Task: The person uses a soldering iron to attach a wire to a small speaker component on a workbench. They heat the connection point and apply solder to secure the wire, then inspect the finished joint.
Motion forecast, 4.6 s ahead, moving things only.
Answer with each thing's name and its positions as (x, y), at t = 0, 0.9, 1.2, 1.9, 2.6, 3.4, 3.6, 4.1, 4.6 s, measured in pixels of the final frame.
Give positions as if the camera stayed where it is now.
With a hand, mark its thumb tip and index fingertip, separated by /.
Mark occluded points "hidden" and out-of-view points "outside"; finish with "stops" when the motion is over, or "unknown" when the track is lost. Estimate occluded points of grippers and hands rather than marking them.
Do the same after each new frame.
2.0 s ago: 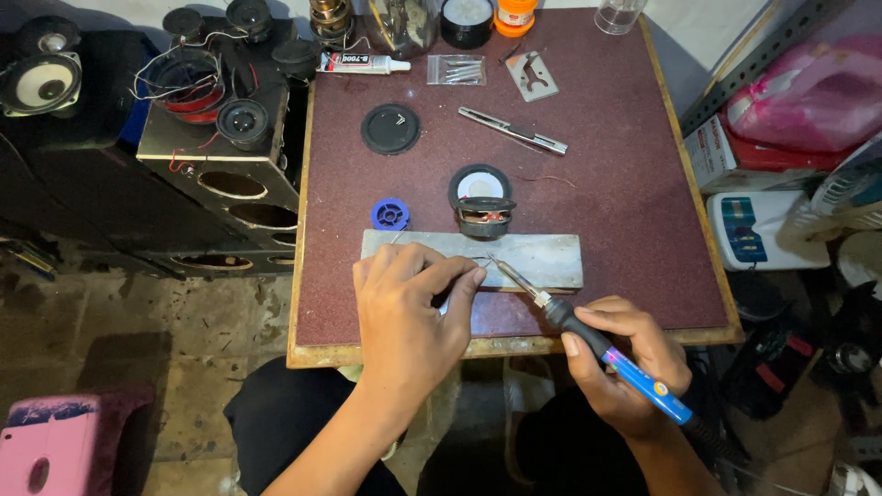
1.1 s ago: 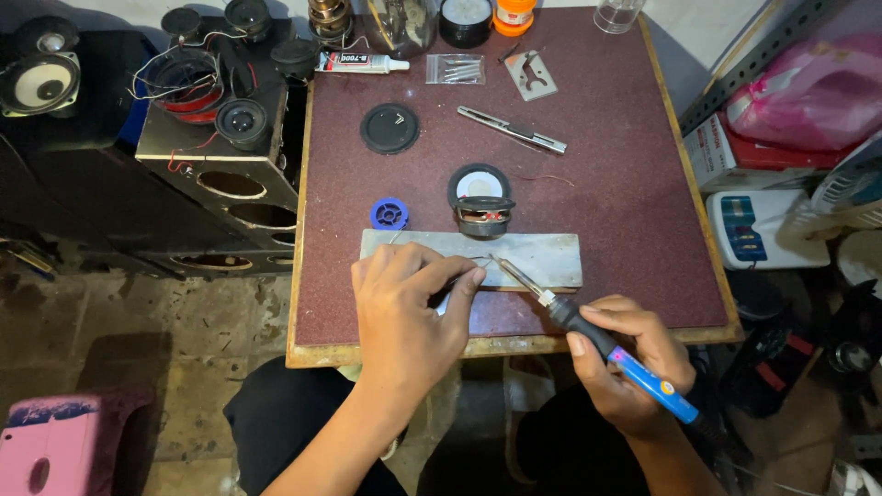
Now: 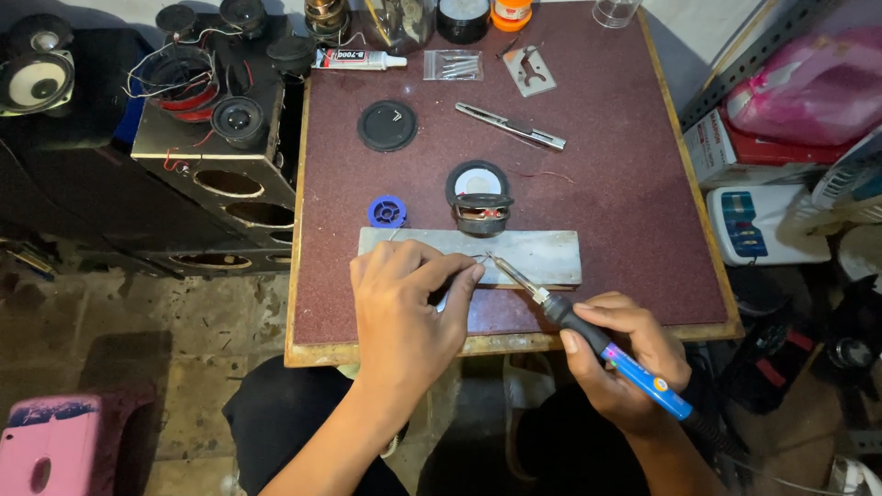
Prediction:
blue-handled soldering iron: (595, 339) (594, 338) (601, 335) (650, 317) (602, 338) (597, 339) stops
left hand: (478, 267)/(474, 264) (478, 268)/(474, 265) (474, 269)/(471, 269) (455, 269)/(451, 273) (475, 268)/(468, 264) stops
right hand: (568, 329)/(582, 311) (567, 329)/(580, 310) (580, 329)/(591, 308) (634, 315)/(641, 300) (577, 336)/(592, 310) (573, 331)/(586, 311) (569, 334)/(582, 313) stops

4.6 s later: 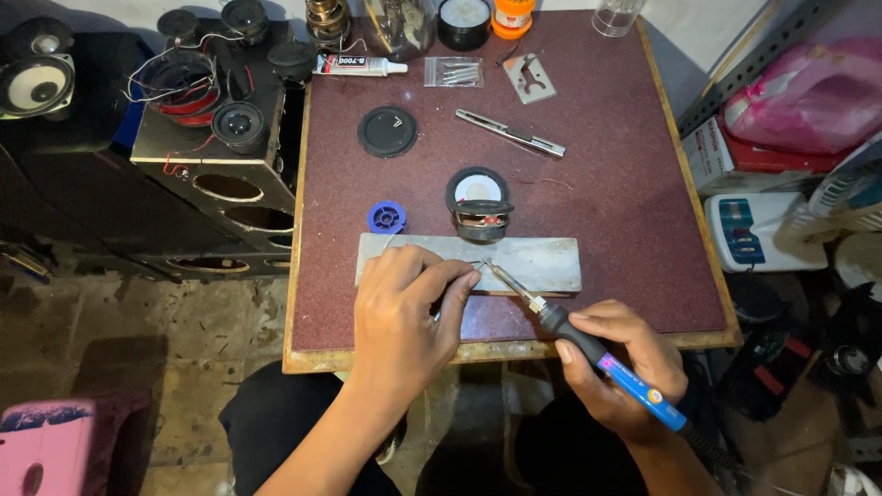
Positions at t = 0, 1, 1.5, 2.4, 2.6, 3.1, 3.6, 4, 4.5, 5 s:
blue-handled soldering iron: (590, 347) (594, 346) (605, 342) (621, 336) (620, 336) (620, 337) (617, 340) (594, 347) stops
short thin black wire: (470, 265) (470, 265) (467, 262) (468, 263) (467, 263) (442, 241) (464, 254) (468, 259) stops
left hand: (472, 270)/(466, 270) (471, 273)/(466, 272) (461, 269)/(460, 267) (467, 264)/(464, 269) (467, 268)/(458, 271) (438, 243)/(439, 248) (462, 261)/(455, 255) (463, 262)/(458, 263) stops
right hand: (564, 340)/(576, 320) (571, 338)/(583, 320) (583, 336)/(597, 316) (600, 329)/(613, 315) (600, 329)/(613, 315) (600, 331)/(613, 315) (596, 337)/(610, 319) (571, 341)/(590, 321) (563, 342)/(578, 320) (566, 341)/(582, 322)

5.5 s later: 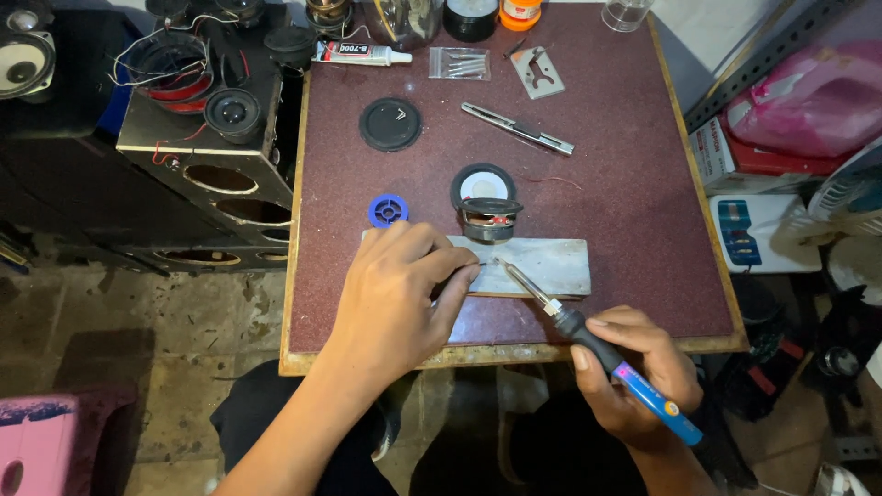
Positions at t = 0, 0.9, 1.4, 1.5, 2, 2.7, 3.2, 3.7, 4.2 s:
blue-handled soldering iron: (602, 351) (611, 289) (590, 286) (589, 288) (582, 298) (581, 289) (592, 299) (604, 303) (618, 302)
short thin black wire: (480, 262) (514, 300) (514, 305) (514, 305) (506, 308) (518, 321) (517, 311) (528, 314) (530, 314)
left hand: (474, 267)/(470, 266) (501, 302)/(504, 307) (504, 316)/(512, 315) (502, 315)/(512, 311) (504, 316)/(507, 321) (512, 324)/(520, 340) (506, 317)/(516, 326) (524, 322)/(528, 327) (519, 323)/(526, 322)
right hand: (580, 347)/(595, 326) (543, 308)/(584, 279) (534, 311)/(568, 284) (534, 312)/(565, 288) (528, 320)/(553, 301) (542, 325)/(569, 292) (536, 323)/(574, 299) (544, 319)/(591, 309) (572, 318)/(607, 309)

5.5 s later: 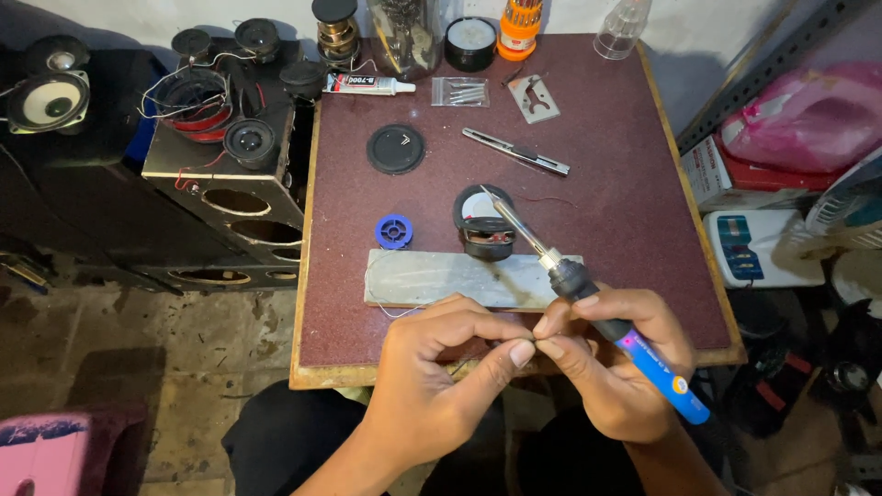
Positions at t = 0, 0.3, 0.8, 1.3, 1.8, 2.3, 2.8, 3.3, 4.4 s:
blue-handled soldering iron: (597, 307) (603, 311) (598, 312) (595, 312) (597, 317) (613, 290) (682, 204) (637, 208) (623, 195)
short thin black wire: (532, 340) (530, 336) (530, 331) (532, 333) (533, 335) (514, 311) (501, 233) (500, 259) (507, 245)
left hand: (527, 345)/(532, 345) (519, 341)/(528, 347) (525, 337)/(534, 340) (528, 336)/(527, 339) (530, 336)/(527, 339) (511, 318)/(508, 315) (491, 238)/(495, 234) (503, 263)/(497, 263) (508, 249)/(501, 251)
right hand: (552, 343)/(586, 317) (558, 335)/(591, 315) (548, 339)/(580, 313) (547, 337)/(578, 309) (554, 342)/(587, 312) (575, 313)/(602, 282) (715, 208)/(678, 183) (656, 197)/(621, 196) (641, 166)/(606, 191)

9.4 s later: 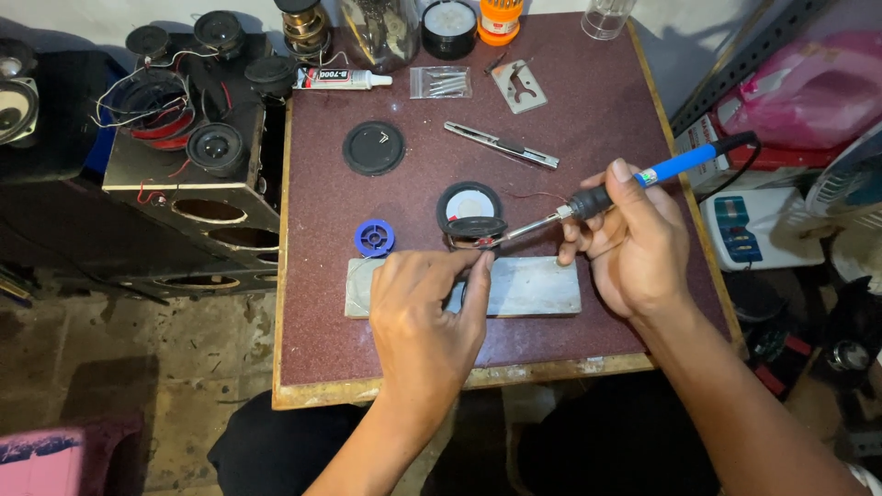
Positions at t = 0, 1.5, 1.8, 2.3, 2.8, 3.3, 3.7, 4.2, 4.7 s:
blue-handled soldering iron: (605, 196) (601, 196) (601, 196) (608, 193) (605, 195) (610, 194) (652, 172) (633, 154) (690, 165)
short thin black wire: (482, 251) (481, 250) (482, 250) (482, 250) (481, 250) (480, 252) (431, 230) hidden hidden
left hand: (488, 256)/(479, 259) (482, 253)/(480, 255) (484, 253)/(482, 254) (483, 254)/(481, 255) (482, 253)/(480, 254) (479, 255)/(478, 256) (431, 238)/(426, 237) (382, 195)/(384, 170) (394, 246)/(385, 214)
right hand: (617, 166)/(586, 192) (611, 166)/(578, 185) (611, 165)/(578, 186) (631, 161)/(585, 181) (622, 165)/(580, 184) (635, 160)/(588, 181) (686, 150)/(642, 156) (697, 127)/(625, 143) (708, 129)/(666, 157)

